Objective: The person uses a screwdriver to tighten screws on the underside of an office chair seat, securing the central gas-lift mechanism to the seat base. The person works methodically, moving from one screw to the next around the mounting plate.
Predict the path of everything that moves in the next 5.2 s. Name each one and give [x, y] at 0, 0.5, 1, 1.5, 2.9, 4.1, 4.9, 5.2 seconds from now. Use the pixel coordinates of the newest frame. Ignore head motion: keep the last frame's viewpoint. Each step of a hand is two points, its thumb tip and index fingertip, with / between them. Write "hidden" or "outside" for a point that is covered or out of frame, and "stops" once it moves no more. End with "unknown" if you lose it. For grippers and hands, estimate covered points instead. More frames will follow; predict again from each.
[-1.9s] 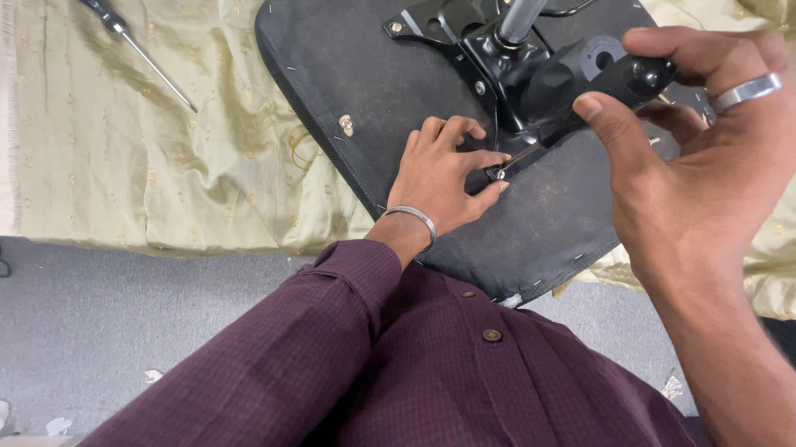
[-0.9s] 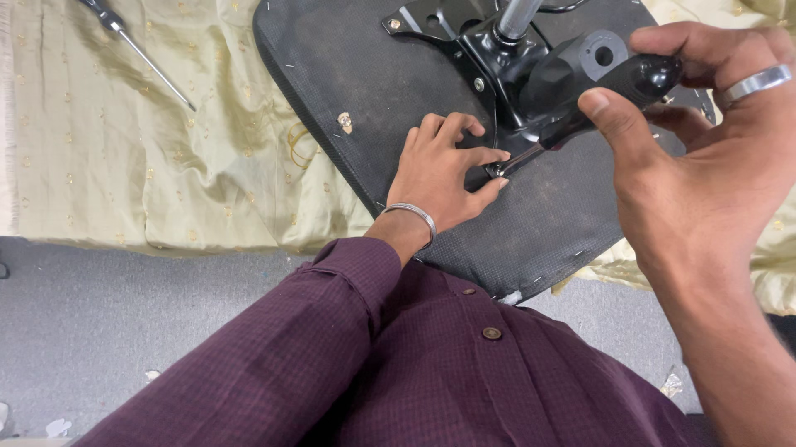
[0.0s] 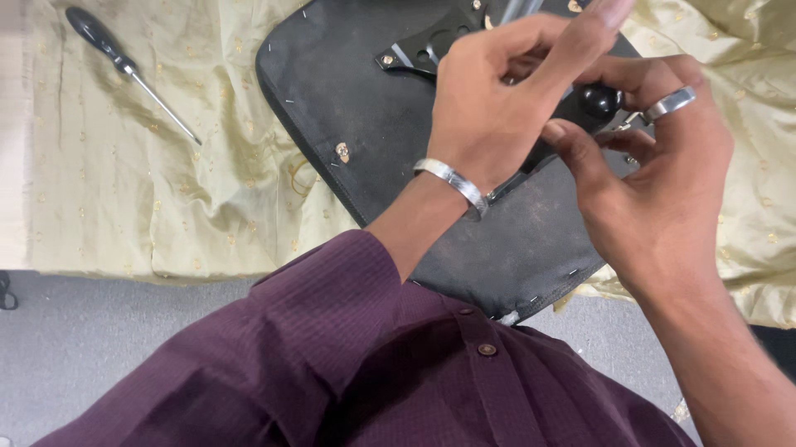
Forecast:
black-handled screwdriver: [566, 117] hidden hidden hidden [592, 147] [581, 134] [581, 148] [584, 138]
left hand: [600, 31]/[592, 64] outside outside outside [495, 207]/[495, 188] [493, 207]/[494, 188] stops
right hand: [549, 133]/[588, 87] [570, 127]/[644, 66] [586, 127]/[658, 67] [598, 139]/[645, 118] [591, 153]/[611, 97] [589, 128]/[611, 84] [582, 141]/[595, 93] [593, 131]/[616, 74]

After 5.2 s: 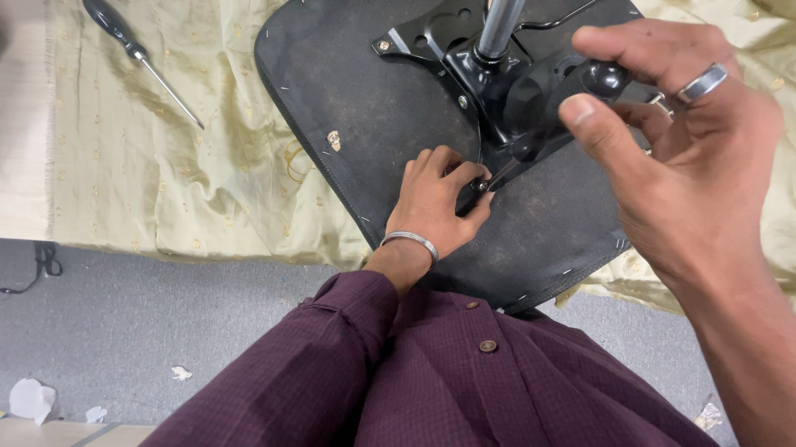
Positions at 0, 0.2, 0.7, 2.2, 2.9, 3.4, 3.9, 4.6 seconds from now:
black-handled screwdriver: [557, 117] [563, 116] [585, 118] [595, 110] [585, 115] [567, 115] [544, 114] [549, 116]
right hand: [567, 109]/[588, 46] [561, 121]/[605, 70] [579, 115]/[648, 79] [597, 119]/[652, 62] [579, 118]/[655, 67] [544, 127]/[610, 72] [544, 124]/[572, 27] [543, 111]/[557, 40]

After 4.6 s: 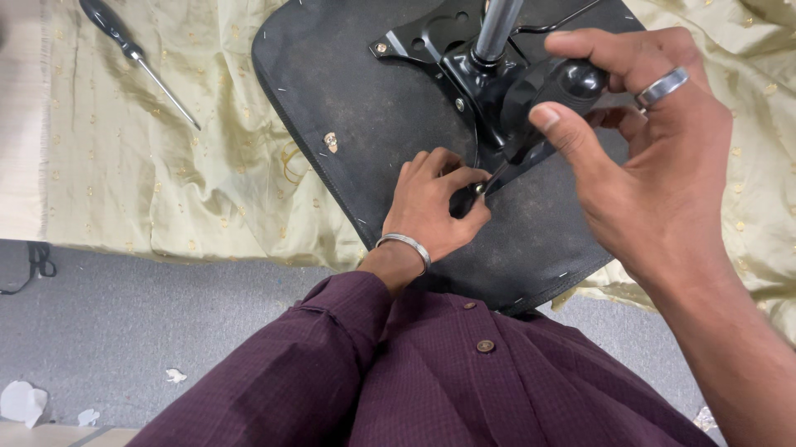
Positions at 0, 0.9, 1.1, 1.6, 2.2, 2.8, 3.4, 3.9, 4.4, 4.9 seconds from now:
black-handled screwdriver: [544, 114] [568, 107] [566, 113] [614, 134] [588, 183] [585, 171] [582, 167] [606, 135] [584, 109] [563, 109]
right hand: [537, 110]/[550, 38] [576, 110]/[616, 29] [574, 114]/[619, 40] [660, 110]/[725, 70] [657, 171]/[671, 173] [647, 146]/[660, 150] [638, 139]/[643, 143] [655, 112]/[699, 84] [594, 109]/[644, 44] [562, 110]/[609, 43]

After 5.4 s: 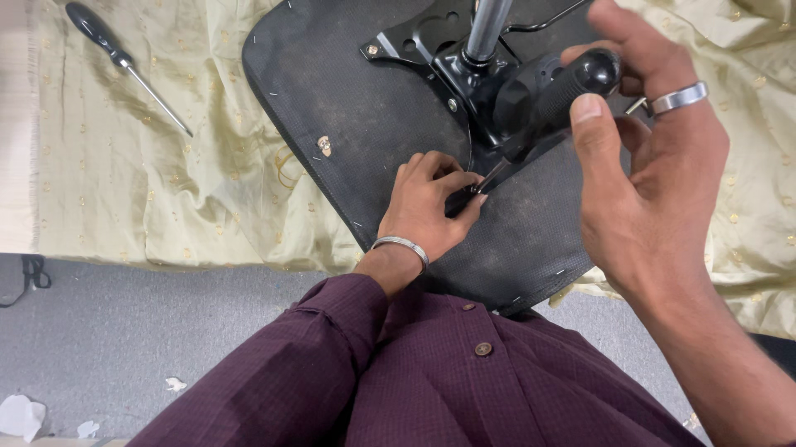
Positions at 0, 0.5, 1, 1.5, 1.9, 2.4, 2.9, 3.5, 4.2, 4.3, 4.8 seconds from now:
black-handled screwdriver: [551, 114] [557, 116] [539, 119] [525, 113] [541, 116] [550, 119] [558, 108] [549, 110] stops
left hand: [480, 199]/[478, 182] [477, 202]/[476, 180] [477, 203]/[475, 182] [471, 191]/[483, 140] [523, 169]/[524, 138] [533, 177]/[520, 139] [498, 206]/[502, 146] [482, 205]/[472, 188] stops
right hand: [585, 108]/[600, 32] [540, 112]/[591, 44] [523, 124]/[565, 43] [514, 119]/[524, 30] [549, 115]/[567, 56] [562, 114]/[577, 58] [574, 105]/[611, 29] [569, 109]/[592, 48] stops

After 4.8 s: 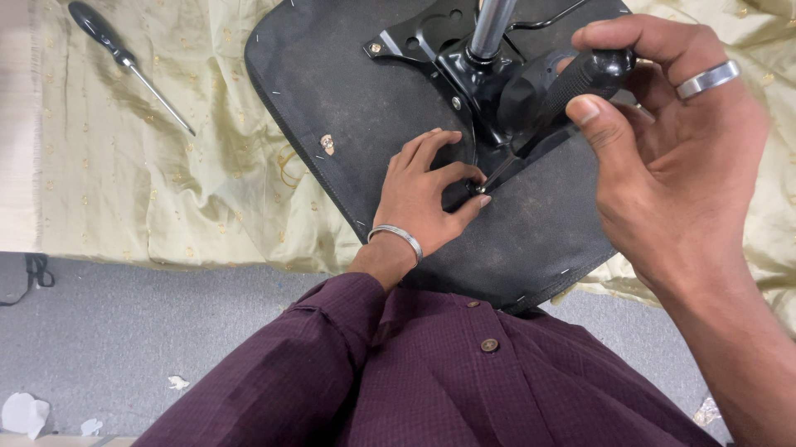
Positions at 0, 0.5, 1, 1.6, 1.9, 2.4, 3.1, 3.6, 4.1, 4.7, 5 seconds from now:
black-handled screwdriver: [557, 106] [554, 106] [534, 94] [528, 104] [511, 116] [553, 119] [563, 115] [544, 123] [580, 114] [598, 109] [604, 108]
left hand: [483, 204]/[475, 185] [482, 217]/[484, 169] [481, 213]/[482, 170] [481, 209]/[479, 179] [482, 197]/[479, 179] [485, 189]/[477, 169] [488, 194]/[471, 183] [487, 193]/[476, 181] [487, 192]/[476, 185] [491, 187]/[471, 157] [485, 193]/[477, 176]
right hand: [573, 103]/[601, 38] [565, 102]/[587, 38] [549, 84]/[565, 18] [514, 104]/[535, 45] [511, 126]/[507, 55] [552, 118]/[571, 56] [575, 119]/[575, 52] [527, 145]/[536, 59] [568, 120]/[591, 49] [574, 123]/[603, 45] [584, 120]/[609, 48]

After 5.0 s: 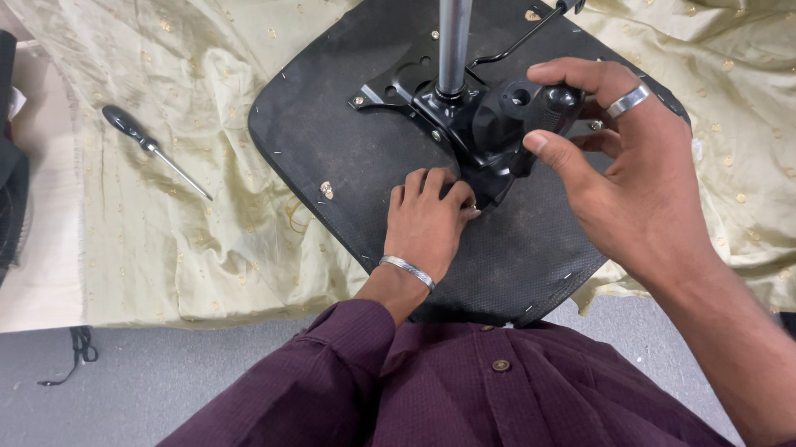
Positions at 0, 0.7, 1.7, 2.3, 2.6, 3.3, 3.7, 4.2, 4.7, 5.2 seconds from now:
black-handled screwdriver: [541, 125] [529, 130] [515, 131] [520, 133] [511, 140] [475, 148] [485, 148] [485, 144] [516, 134] [521, 140]
right hand: [528, 138]/[532, 76] [520, 148]/[524, 83] [531, 141]/[528, 68] [508, 129]/[563, 75] [498, 138]/[550, 86] [463, 161]/[457, 82] [485, 147]/[474, 94] [491, 159]/[490, 90] [512, 135]/[543, 85] [520, 138]/[556, 95]

